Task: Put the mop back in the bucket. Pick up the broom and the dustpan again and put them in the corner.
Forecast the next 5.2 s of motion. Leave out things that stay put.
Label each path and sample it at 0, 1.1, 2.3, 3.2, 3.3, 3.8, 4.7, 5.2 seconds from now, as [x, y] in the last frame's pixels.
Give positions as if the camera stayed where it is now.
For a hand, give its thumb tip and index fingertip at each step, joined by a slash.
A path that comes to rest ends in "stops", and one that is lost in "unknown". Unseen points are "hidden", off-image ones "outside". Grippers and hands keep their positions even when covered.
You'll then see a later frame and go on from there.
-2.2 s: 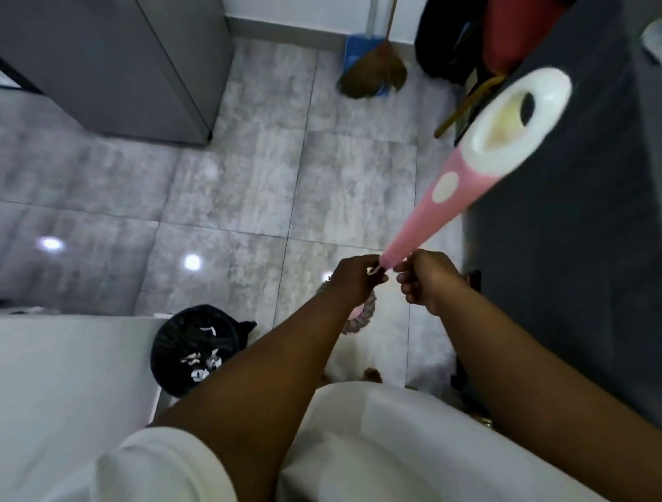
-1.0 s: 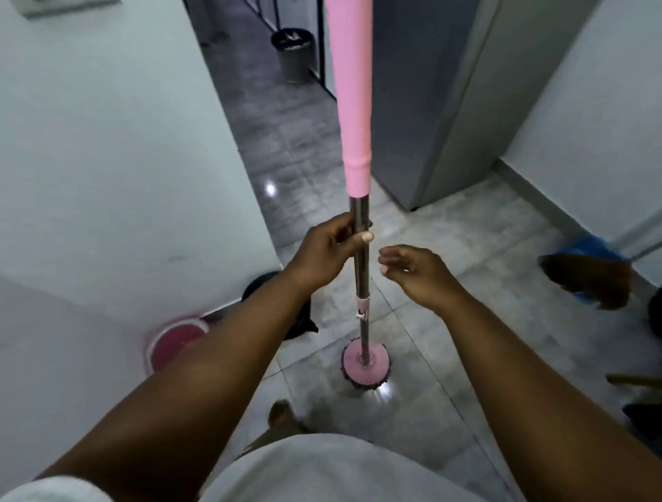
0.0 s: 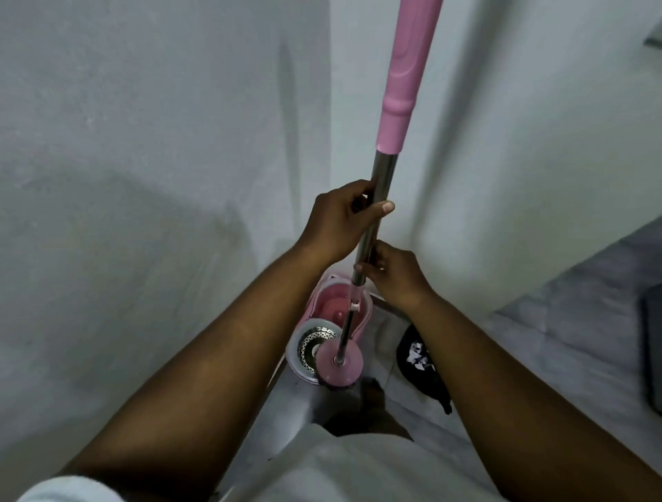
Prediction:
pink spin mop: [363, 259] [340, 219] [371, 206] stops
left hand: [388, 201]/[384, 193] [339, 184]/[334, 187] [565, 297]/[548, 251] unknown
right hand: [358, 265]/[361, 257] [334, 229]/[335, 230] [620, 335]/outside unknown

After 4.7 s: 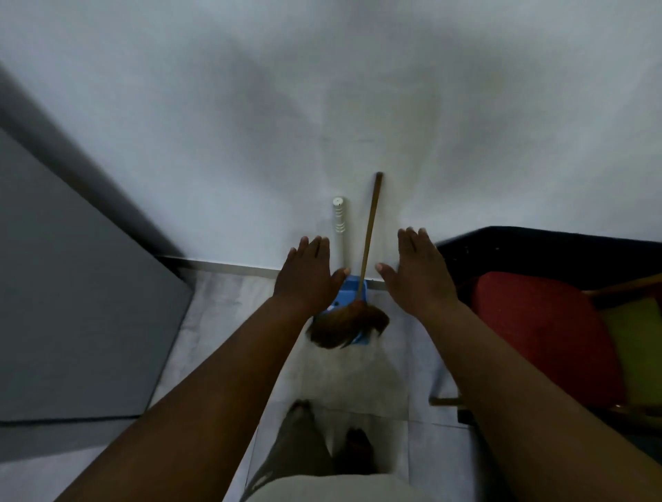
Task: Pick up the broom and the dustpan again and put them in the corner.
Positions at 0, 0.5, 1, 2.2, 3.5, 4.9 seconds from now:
straw broom with wooden handle: [360, 292] [360, 292] [370, 284] [249, 335] outside outside
blue dustpan with white handle: [348, 290] [348, 290] [343, 291] [250, 368] outside outside
left hand: [345, 263]/[324, 233] [333, 219]/[320, 211] [348, 209]/[338, 208] [154, 336]/[147, 352] unknown
right hand: [379, 258]/[404, 224] [359, 211]/[375, 204] [366, 201]/[372, 206] [126, 311]/[148, 304] unknown

